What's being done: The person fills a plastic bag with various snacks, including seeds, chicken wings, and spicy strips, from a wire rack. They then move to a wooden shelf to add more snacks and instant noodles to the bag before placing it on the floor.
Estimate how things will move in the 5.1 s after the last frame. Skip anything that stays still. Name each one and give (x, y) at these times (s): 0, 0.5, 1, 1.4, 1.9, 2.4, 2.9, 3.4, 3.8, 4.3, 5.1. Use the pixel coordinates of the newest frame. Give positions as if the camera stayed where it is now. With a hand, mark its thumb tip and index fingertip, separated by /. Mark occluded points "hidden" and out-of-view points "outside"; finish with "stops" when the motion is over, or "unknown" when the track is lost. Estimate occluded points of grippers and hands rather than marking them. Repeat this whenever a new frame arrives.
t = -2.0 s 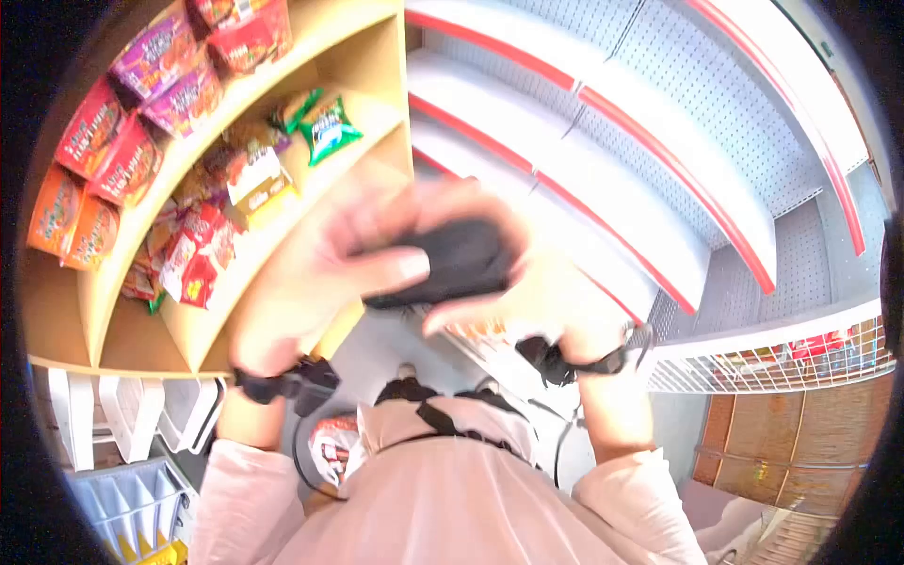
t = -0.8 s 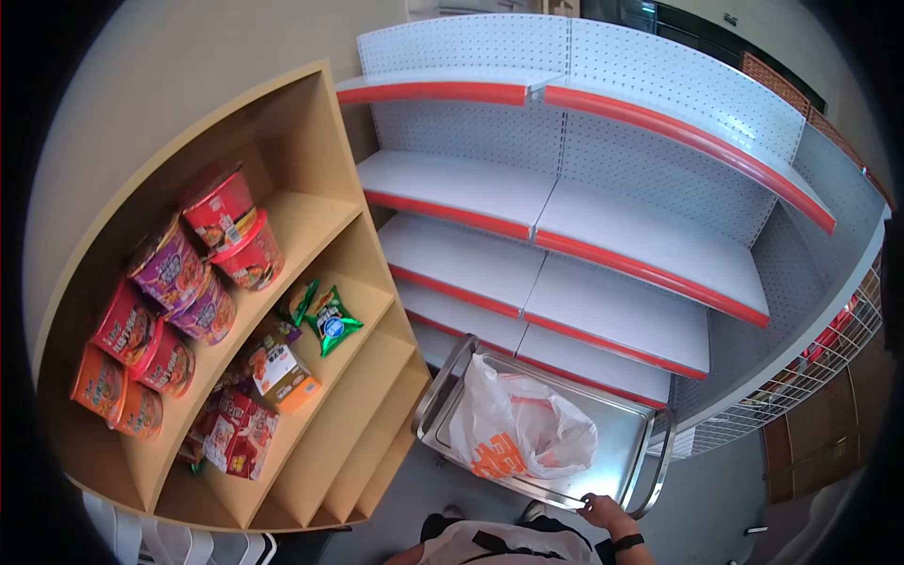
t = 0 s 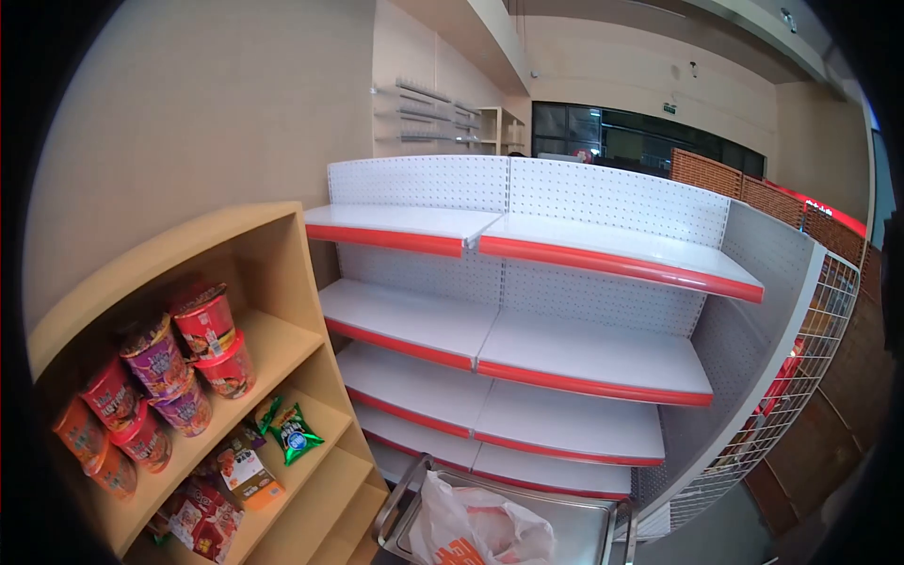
white plastic bag with orange print: (480, 528) (480, 528) (480, 528) (480, 528) (468, 530) (679, 549) outside (807, 519) (819, 506) (818, 477) (774, 392)

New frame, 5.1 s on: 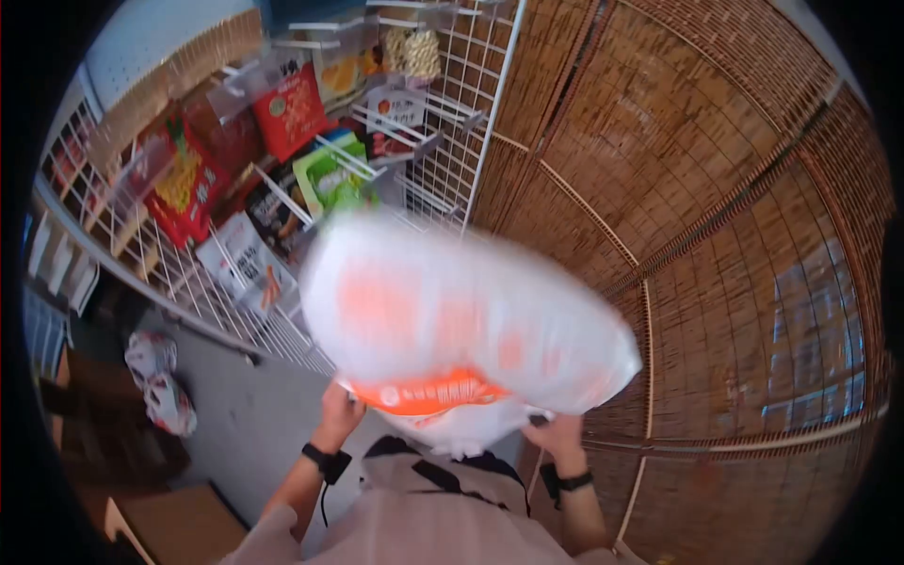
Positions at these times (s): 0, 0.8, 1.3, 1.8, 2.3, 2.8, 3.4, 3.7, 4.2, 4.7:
white plastic bag with orange print: (459, 332) (485, 355) (460, 355) (409, 409) (502, 375) (476, 297) (421, 297) (399, 276) (418, 248) (419, 249)
left hand: (358, 392)/(357, 374) (394, 366)/(404, 350) (403, 392)/(403, 359) (334, 455)/(298, 430) (435, 388)/(427, 376) (441, 341)/(414, 329) (343, 340)/(360, 336) (330, 333)/(323, 301) (390, 323)/(357, 296) (419, 317)/(384, 287)
right hand: (521, 420)/(540, 397) (561, 294)/(546, 296) (524, 334)/(533, 295) (469, 354)/(458, 359) (555, 382)/(536, 379) (569, 339)/(567, 329) (474, 248)/(467, 238) (439, 219)/(444, 214) (458, 207)/(445, 191) (427, 236)/(401, 228)

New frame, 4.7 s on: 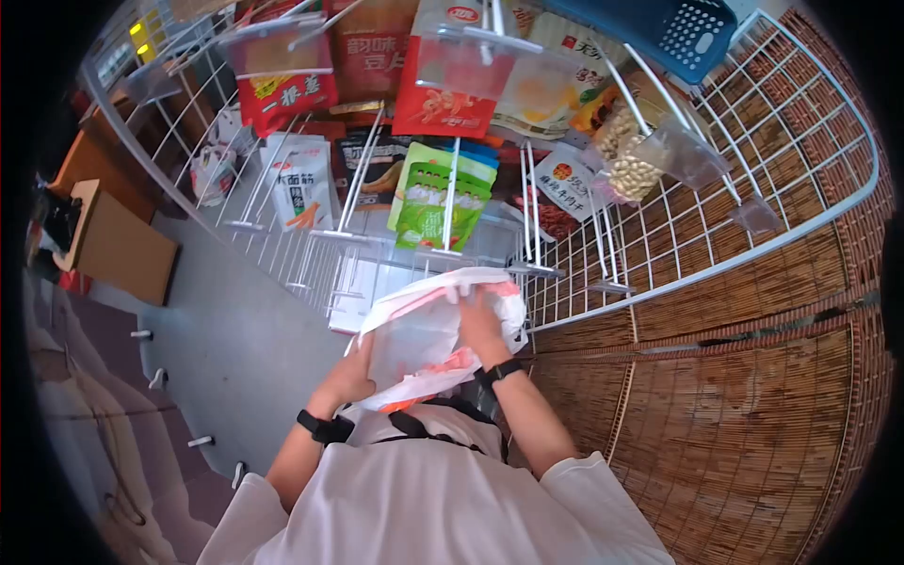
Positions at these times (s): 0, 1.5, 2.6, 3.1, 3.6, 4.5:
white plastic bag with orange print: (435, 336) (386, 337) (385, 359) (343, 345) (285, 350) (455, 401)
clear pack of peanuts: (634, 160) (679, 242) (405, 373) (359, 361) (296, 353) (473, 400)
left hand: (367, 383)/(373, 330) (336, 349)/(311, 305) (350, 387)/(346, 320) (328, 382)/(323, 300) (242, 385)/(223, 341) (375, 386)/(362, 345)
right hand: (466, 324)/(456, 293) (704, 264)/(683, 230) (422, 376)/(429, 356) (423, 381)/(439, 357) (399, 351)/(385, 332) (543, 459)/(552, 426)

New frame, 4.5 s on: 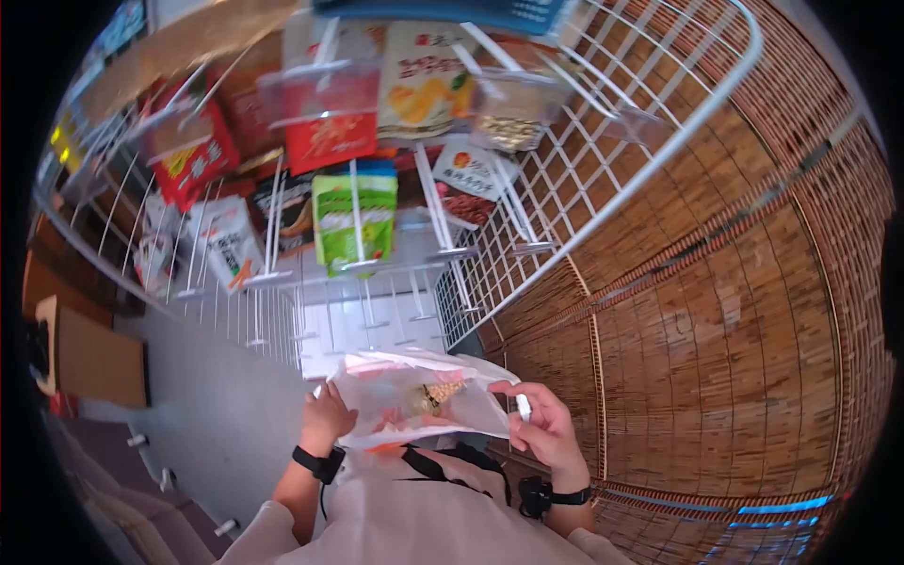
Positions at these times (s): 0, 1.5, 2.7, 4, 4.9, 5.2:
white plastic bag with orange print: (421, 400) (504, 421) (529, 405) (531, 410) (551, 392) (541, 400)
clear pack of peanuts: (510, 120) (592, 326) (548, 410) hidden hidden (579, 409)
orange sunflower seed packs: (483, 92) (483, 92) (483, 92) (543, 279) (493, 418) (476, 410)
left hand: (351, 412)/(327, 378) (579, 388)/(586, 348) (517, 173)/(497, 136) (604, 283)/(600, 261) (478, 431)/(490, 411) (481, 408)/(480, 397)
right hand: (514, 426)/(509, 391) (575, 412)/(574, 392) (605, 446)/(595, 426) (614, 414)/(613, 404) (626, 420)/(615, 410) (627, 445)/(609, 431)

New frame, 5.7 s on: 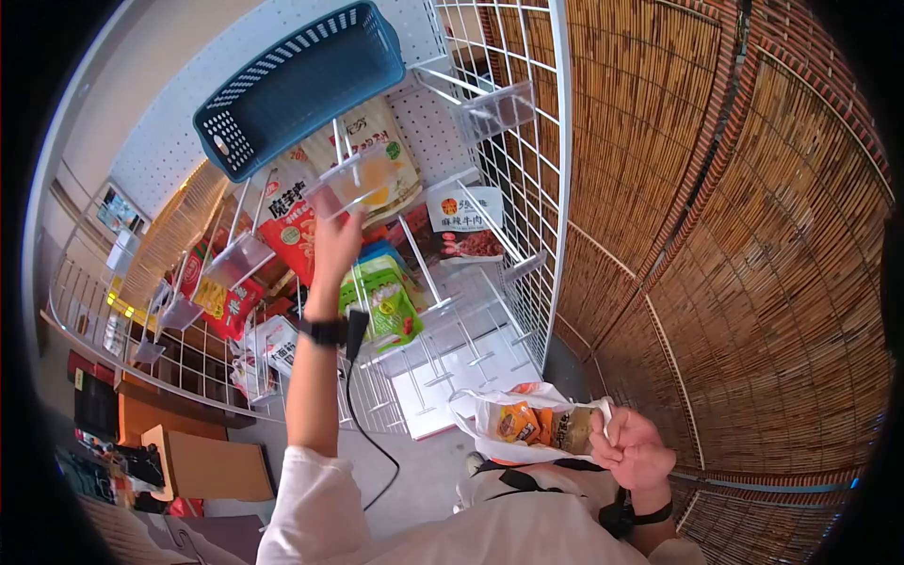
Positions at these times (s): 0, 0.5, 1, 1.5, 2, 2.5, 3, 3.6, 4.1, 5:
white plastic bag with orange print: (530, 424) (565, 430) (554, 428) (558, 429) (560, 421) (576, 423) (534, 409) (562, 443) (574, 432) (550, 441)
clear pack of peanuts: (571, 429) (601, 438) (590, 439) (580, 427) hidden hidden hidden hidden hidden hidden
orange sunflower seed packs: (524, 424) (567, 431) (557, 428) (558, 428) (539, 433) (519, 439) (498, 444) (541, 444) (548, 432) (524, 444)
cream and yellow chicken wing packs: (370, 167) (393, 163) (435, 241) (511, 441) (565, 430) (560, 447) (538, 432) (578, 450) (584, 439) (560, 444)
red and green konjac snack packs: (292, 223) (292, 223) (292, 223) (292, 223) (292, 223) (292, 223) (292, 223) (321, 213) (323, 221) (342, 311)
left hand: (363, 207)/(336, 178) (370, 172)/(368, 167) (379, 223)/(411, 206) (485, 437)/(496, 427) (545, 425)/(545, 421) (560, 422)/(564, 414) (341, 358)/(347, 338) (311, 216)/(310, 209) (298, 227)/(306, 219) (281, 305)/(305, 285)
right hand: (633, 453)/(619, 440) (646, 460)/(636, 447) (636, 449)/(627, 439) (628, 453)/(617, 447) (587, 482)/(580, 477) (604, 507)/(589, 491) (634, 478)/(614, 467) (646, 475)/(626, 463) (648, 470)/(633, 459) (621, 457)/(606, 453)

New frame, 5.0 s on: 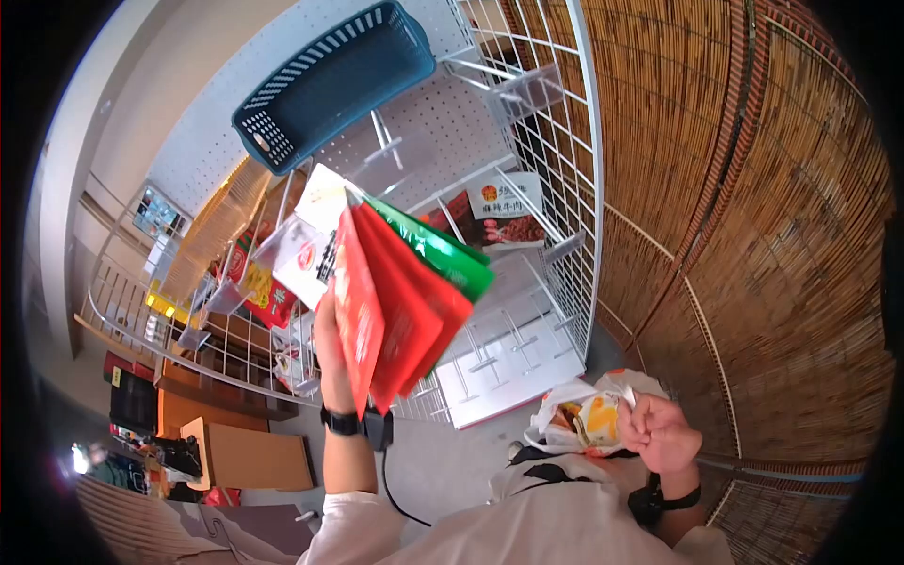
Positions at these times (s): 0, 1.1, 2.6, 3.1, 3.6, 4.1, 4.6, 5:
white plastic bag with orange print: (590, 415) (579, 415) (537, 425) (504, 433) (400, 502) (374, 515) (349, 527) (350, 542)
orange sunflower seed packs: (565, 417) hidden (507, 414) (459, 448) (410, 493) (370, 525) hidden hidden
red and green konjac snack packs: (388, 290) (577, 427) hidden (506, 436) (401, 502) (383, 509) (351, 525) (348, 540)
left hand: (328, 285)/(351, 266) (585, 466)/(596, 457) (470, 423)/(469, 415) (440, 481)/(418, 450) (418, 535)/(384, 497) outside/(334, 546) (366, 551)/(341, 529) (349, 561)/(345, 554)
right hand: (659, 432)/(644, 429) (679, 422)/(655, 426) (661, 431)/(662, 438) (605, 387)/(600, 382) (457, 488)/(447, 483) (404, 492)/(401, 487) (292, 236)/(295, 228) (311, 228)/(310, 219)

